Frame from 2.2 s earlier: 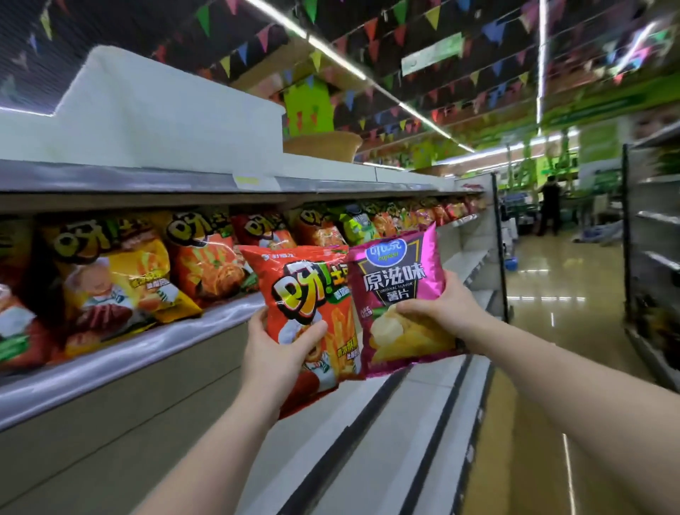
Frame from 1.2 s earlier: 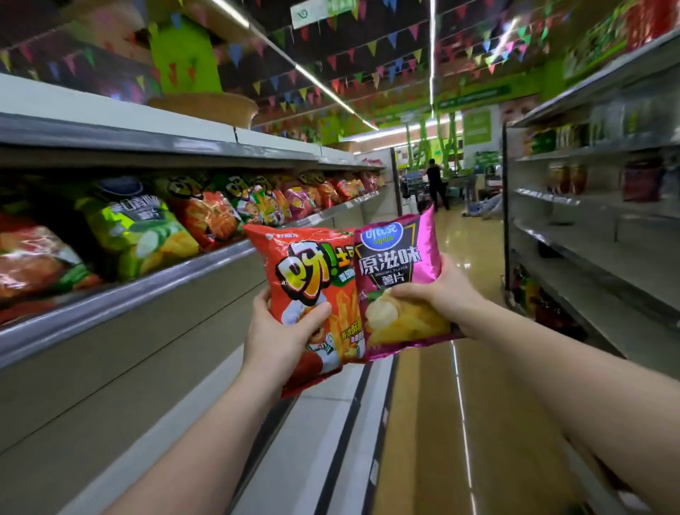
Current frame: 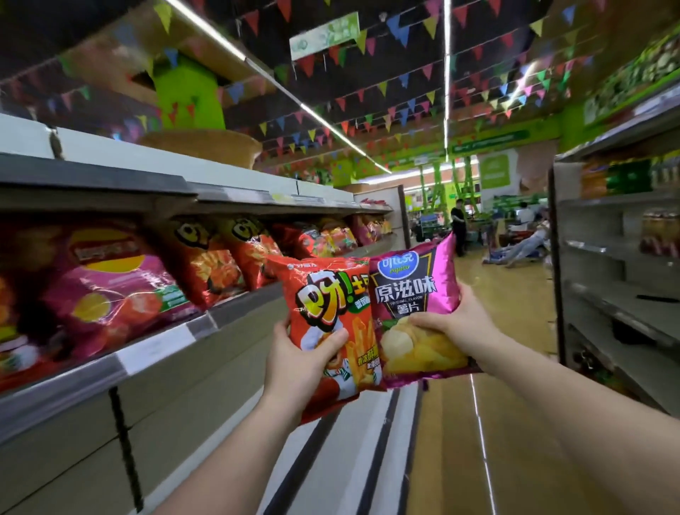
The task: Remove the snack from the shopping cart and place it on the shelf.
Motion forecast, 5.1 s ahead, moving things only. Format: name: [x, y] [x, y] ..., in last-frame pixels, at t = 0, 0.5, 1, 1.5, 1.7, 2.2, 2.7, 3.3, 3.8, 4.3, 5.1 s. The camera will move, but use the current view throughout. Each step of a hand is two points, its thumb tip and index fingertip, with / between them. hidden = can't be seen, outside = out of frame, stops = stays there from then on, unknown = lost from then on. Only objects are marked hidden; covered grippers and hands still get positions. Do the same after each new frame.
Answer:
red tomato potato-stick bag: [331, 327] [364, 279] [349, 255] [292, 257] [283, 252] [251, 257] [251, 258] [242, 261] [242, 261] hidden hidden
magenta Copico chip bag: [420, 313] [424, 266] [396, 241] [383, 237] [378, 237] [366, 238] [361, 240] [357, 240] [376, 238] [397, 239] [380, 234]
left hand: [346, 327]/[302, 309] [382, 274]/[350, 266] [379, 244]/[341, 241] [342, 235]/[312, 241] [341, 224]/[297, 239] [294, 229]/[266, 235] [292, 233]/[277, 218] [332, 226]/[313, 225] [375, 228]/[359, 229] [396, 232]/[385, 233] [386, 222]/[366, 229]
right hand: [405, 319]/[434, 285] [415, 268]/[431, 252] [395, 240]/[400, 230] [394, 232]/[374, 234] [387, 234]/[366, 233] [375, 238]/[355, 236] [368, 237]/[351, 238] [363, 236]/[351, 235] [378, 235]/[373, 232] [401, 235]/[394, 232] [381, 229]/[380, 228]

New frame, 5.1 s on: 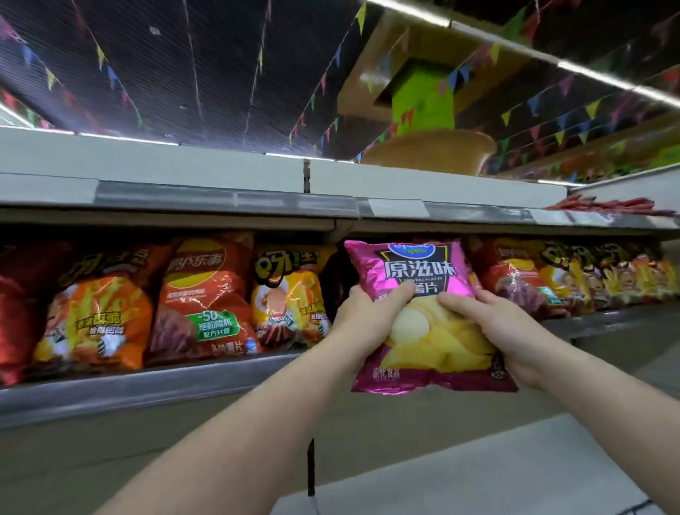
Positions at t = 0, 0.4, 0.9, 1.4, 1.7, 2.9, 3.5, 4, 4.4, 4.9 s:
magenta Copico chip bag: [423, 316] [395, 303] [379, 291] [383, 290] [384, 290] [385, 290] [386, 291] [406, 287] stops
left hand: [424, 276]/[386, 288] [387, 273]/[342, 266] [380, 276]/[337, 265] [381, 283]/[343, 257] [407, 304]/[378, 259] [385, 259]/[341, 260] [393, 264]/[342, 265] [439, 264]/[383, 247] [526, 280]/[503, 254] [518, 297]/[488, 260]
right hand: [434, 299]/[436, 294] [406, 274]/[409, 273] [397, 274]/[409, 262] [421, 292]/[415, 277] [407, 313]/[410, 269] [473, 273]/[476, 258] [451, 284]/[463, 258] [509, 259]/[510, 236] [526, 284]/[529, 261] [524, 285]/[525, 256]

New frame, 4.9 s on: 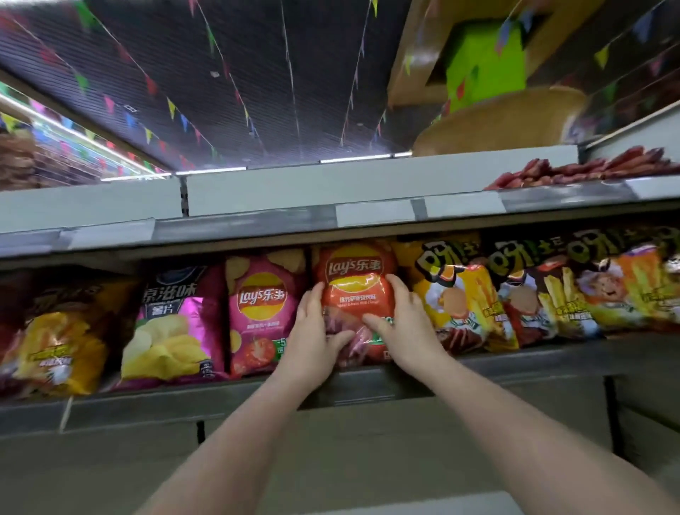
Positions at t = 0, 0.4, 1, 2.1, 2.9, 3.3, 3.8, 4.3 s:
left hand: [353, 329]/[320, 277] [359, 326]/[329, 266] [484, 282]/[438, 248] [619, 262]/[566, 223] [656, 267]/[596, 265] [655, 271]/[600, 263] [668, 263]/[615, 236] [598, 304]/[534, 262]
right hand: [363, 311]/[387, 267] [385, 299]/[404, 257] [589, 263]/[606, 243] outside [656, 249]/outside [662, 258]/[677, 234] [668, 257]/[668, 234] [563, 315]/[540, 278]

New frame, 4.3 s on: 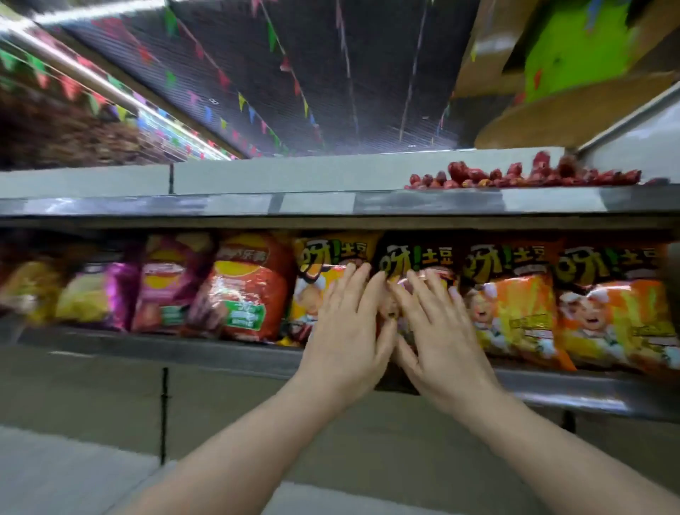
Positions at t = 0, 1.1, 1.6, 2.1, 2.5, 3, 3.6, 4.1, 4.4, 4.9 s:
left hand: [396, 316]/[381, 268] outside outside outside [3, 294]/outside outside outside outside outside outside
right hand: [392, 324]/[394, 285] outside outside outside/[39, 257] outside/[48, 262] [52, 245]/[101, 258] [56, 261]/[108, 274] outside outside outside

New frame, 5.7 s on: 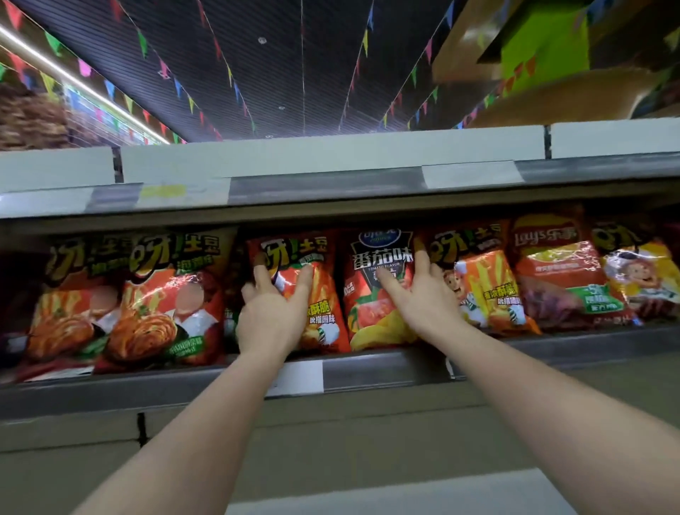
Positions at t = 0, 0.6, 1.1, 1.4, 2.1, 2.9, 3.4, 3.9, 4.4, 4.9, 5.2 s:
orange kimchi potato-stick bag: [170, 301] [170, 301] [170, 301] [170, 301] [170, 301] [197, 300] [211, 300] [221, 301] [213, 300] [223, 293] [223, 293]
orange kimchi potato-stick bag: [76, 305] [76, 305] [76, 305] [76, 305] [76, 305] [123, 306] [122, 307] [132, 308] [101, 306] stops
left hand: [305, 264]/[258, 259] [336, 257]/[311, 233] [343, 275]/[318, 258] [344, 277]/[317, 250] [233, 293]/[219, 270] [78, 250]/[75, 269] [82, 246]/[136, 276] [96, 248]/[140, 287] [155, 265]/[152, 242] [182, 281]/[184, 256] [163, 275]/[165, 251]
right hand: [378, 268]/[414, 247] [350, 272]/[362, 231] [359, 290]/[363, 252] [358, 289]/[361, 247] [237, 304]/[234, 264] [194, 257]/[240, 272] [189, 252]/[223, 287] [207, 254]/[232, 280] [165, 261]/[205, 235] [180, 272]/[211, 261] [172, 268]/[198, 240]

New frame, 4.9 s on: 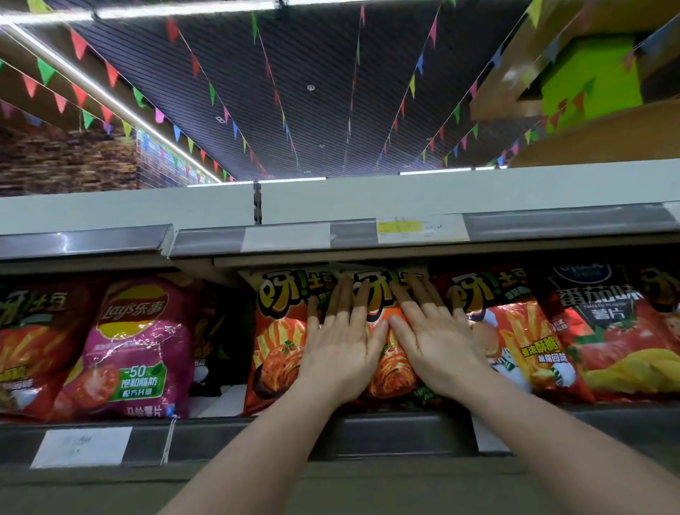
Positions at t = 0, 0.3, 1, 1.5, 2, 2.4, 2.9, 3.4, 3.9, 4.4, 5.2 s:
left hand: [383, 316]/[363, 290] [374, 310]/[353, 284] [148, 374]/[132, 337] [110, 371]/[116, 323] [108, 397]/[119, 329] [54, 360]/[24, 312] [16, 360]/[57, 301] [22, 350]/[46, 301] outside outside outside
right hand: [390, 308]/[393, 296] [383, 303]/[390, 274] [205, 373]/[202, 333] [114, 365]/[127, 315] [113, 381]/[132, 323] [27, 370]/[47, 316] [54, 351]/[121, 306] [62, 344]/[109, 300] outside outside outside

